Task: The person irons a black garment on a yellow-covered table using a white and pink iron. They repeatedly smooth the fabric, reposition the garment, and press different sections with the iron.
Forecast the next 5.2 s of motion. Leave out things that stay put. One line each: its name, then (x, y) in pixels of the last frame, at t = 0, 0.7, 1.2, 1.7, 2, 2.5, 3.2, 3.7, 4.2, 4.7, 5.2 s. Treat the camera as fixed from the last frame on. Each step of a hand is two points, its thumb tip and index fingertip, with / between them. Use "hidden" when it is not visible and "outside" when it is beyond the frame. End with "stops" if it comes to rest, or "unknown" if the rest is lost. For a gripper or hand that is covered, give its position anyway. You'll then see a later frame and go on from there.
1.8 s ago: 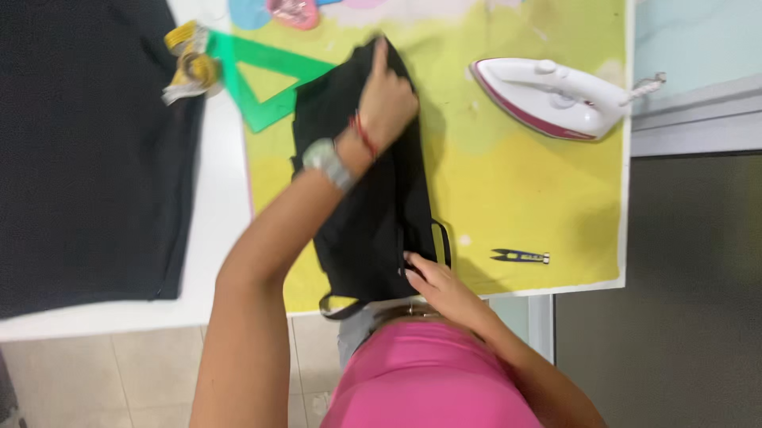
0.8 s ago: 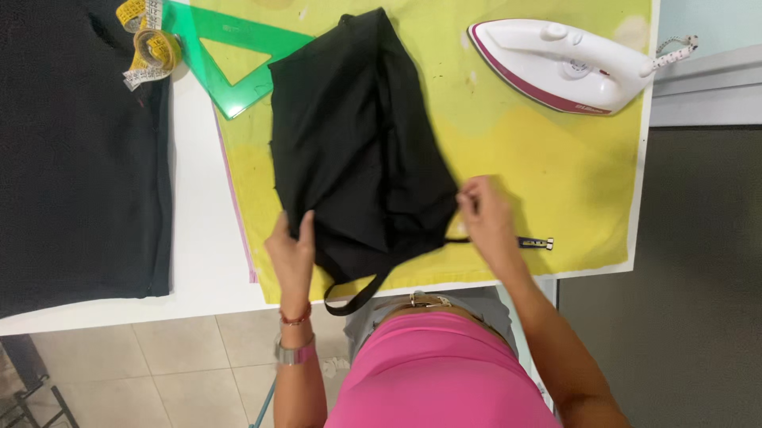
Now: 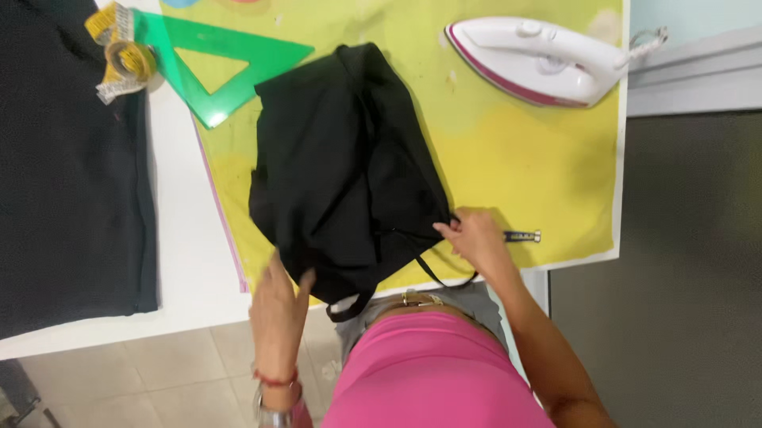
black garment with straps: (345, 176) (362, 175) (359, 174) (363, 169) (374, 173) (385, 145) (389, 135) stops
white and pink iron: (538, 59) (542, 40) (564, 12) (581, 25) (581, 25) (581, 25) (581, 25) (581, 25) (581, 25) (581, 25) (606, 56)
blue and black thread snips: (516, 237) (516, 237) (516, 237) (516, 237) (516, 237) (516, 237) (516, 237) (516, 237) (516, 246) (535, 102) (532, 104)
left hand: (314, 277)/(282, 250) (401, 94)/(414, 87) (402, 131)/(390, 101) (400, 104)/(404, 85) (411, 86)/(414, 79) (459, 164)/(475, 157) (466, 183)/(472, 178) (473, 183)/(482, 171) (471, 184)/(486, 170) (453, 184)/(487, 180) (460, 188)/(485, 181)
right hand: (436, 228)/(460, 238) (524, 31)/(558, 11) (586, 20)/outside (463, 179)/(471, 172) (460, 191)/(473, 189) (474, 178)/(485, 174) (495, 182)/(498, 183) (511, 201)/(519, 192) (531, 255)/(526, 248) (551, 107)/(572, 91) (581, 62)/(630, 76)

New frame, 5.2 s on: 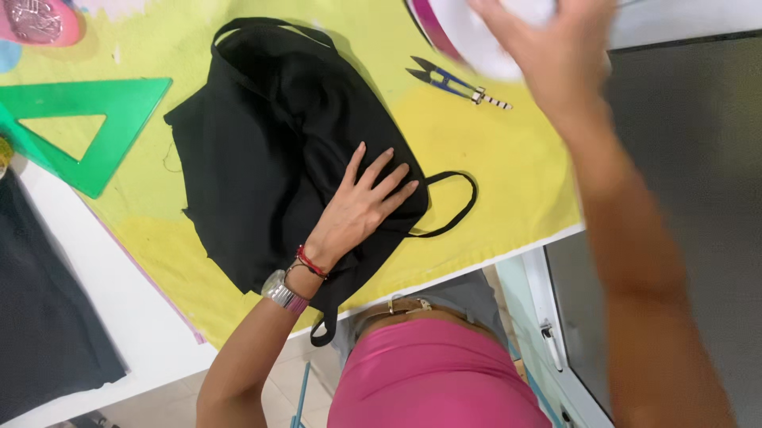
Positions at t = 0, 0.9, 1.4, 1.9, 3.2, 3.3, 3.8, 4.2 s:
black garment with straps: (292, 160) (288, 160) (289, 160) (289, 158) (300, 160) stops
white and pink iron: (494, 30) (477, 216) (482, 213) (474, 210) (458, 201) (461, 201) (451, 183) (439, 166)
left hand: (390, 195)/(417, 181) (400, 192)/(398, 192) (405, 194)/(405, 189) (416, 225)/(415, 223) (398, 127)/(397, 134) (401, 111)/(400, 110) (377, 92)/(353, 75) (357, 75)/(342, 66)
right hand: (492, 18)/(555, 27) (472, 236)/(495, 225) (477, 234)/(502, 222) (474, 230)/(494, 217) (450, 224)/(480, 222) (449, 224)/(484, 226) (443, 211)/(477, 211) (434, 194)/(469, 197)

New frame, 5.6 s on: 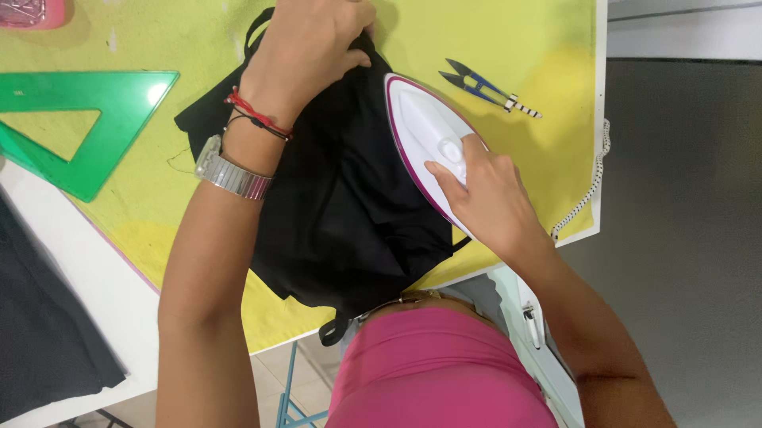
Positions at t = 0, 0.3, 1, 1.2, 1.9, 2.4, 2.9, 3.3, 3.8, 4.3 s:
white and pink iron: (443, 145) (442, 143) (440, 144) (439, 145) (440, 143) (439, 144) (432, 130) (435, 133) (431, 129) (440, 138)
right hand: (431, 165)/(467, 166) (430, 162)/(466, 165) (427, 164)/(462, 165) (427, 164)/(461, 163) (428, 167)/(463, 166) (428, 166)/(463, 163) (421, 153)/(457, 153) (422, 152)/(458, 150) (419, 148)/(455, 147) (427, 157)/(456, 156)

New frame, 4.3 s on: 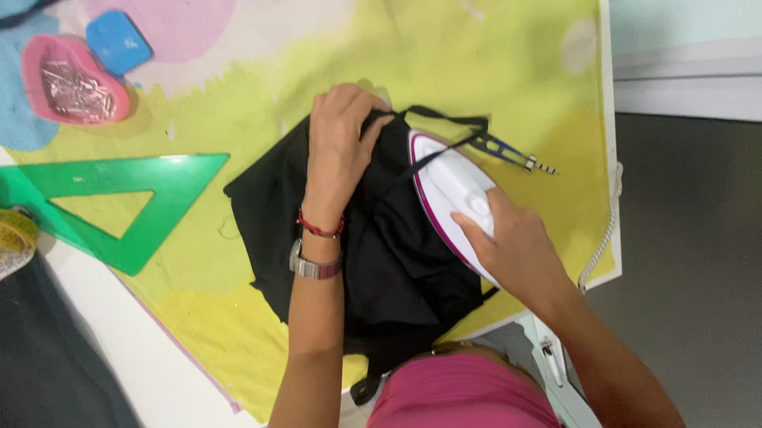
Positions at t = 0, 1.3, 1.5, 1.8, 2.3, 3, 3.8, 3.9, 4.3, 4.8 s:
black garment with straps: (360, 232) (358, 232) (357, 230) (360, 230) (360, 234) (363, 234) (373, 235) stops
white and pink iron: (467, 199) (459, 195) (456, 190) (456, 187) (454, 189) (469, 214) (467, 219) (470, 223) (465, 217) (454, 202)
right hand: (457, 217)/(483, 213) (452, 216)/(483, 213) (451, 214)/(483, 213) (450, 215)/(483, 214) (448, 214)/(484, 217) (458, 232)/(489, 234) (458, 243)/(492, 244) (459, 245)/(493, 246) (455, 245)/(489, 247) (447, 226)/(480, 225)

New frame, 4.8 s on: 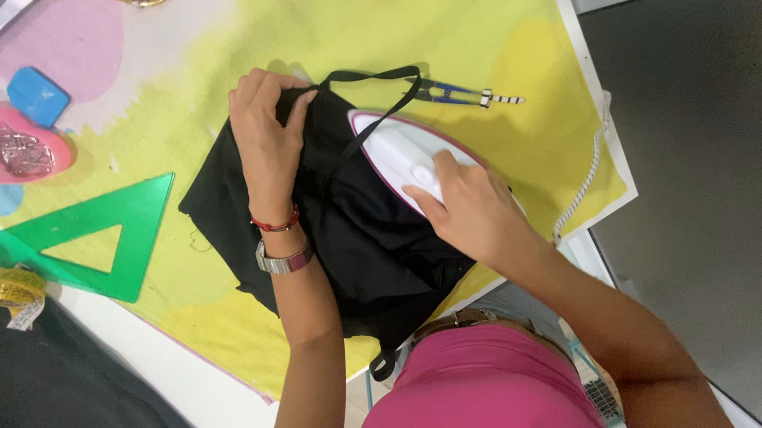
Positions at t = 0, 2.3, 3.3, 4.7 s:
white and pink iron: (417, 164) (544, 153) (511, 176) (466, 202)
right hand: (412, 192)/(449, 182) (584, 326)/(614, 248) (513, 208)/(540, 185) (468, 232)/(505, 230)

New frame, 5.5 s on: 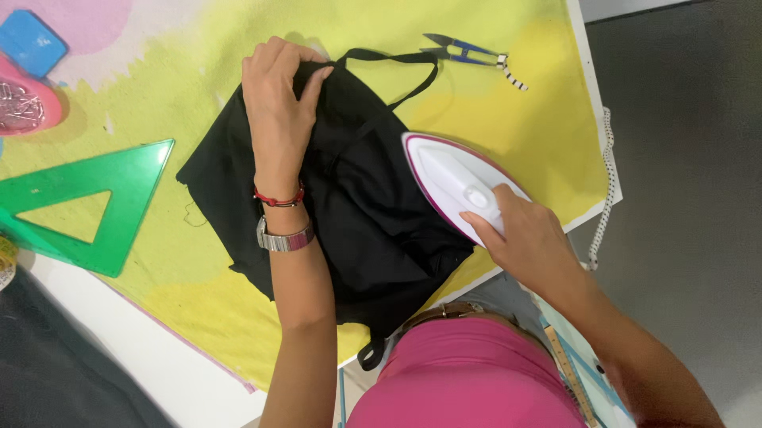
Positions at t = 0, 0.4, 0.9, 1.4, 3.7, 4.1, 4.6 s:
black garment with straps: (333, 200) (330, 199) (329, 199) (326, 202) (330, 211) (333, 220) (339, 237)
white and pink iron: (467, 190) (451, 173) (441, 163) (419, 140) outside outside outside
left hand: (328, 64)/(320, 66) (328, 63)/(319, 66) (326, 65)/(317, 66) (325, 66)/(316, 67) (323, 67)/(315, 66) (327, 74)/(318, 69) (315, 91)/(307, 88)
right hand: (464, 218)/(498, 214) (453, 205)/(491, 205) (442, 191)/(480, 189) (425, 172)/(463, 168) outside (358, 129)/(360, 122) (328, 97)/(328, 80)

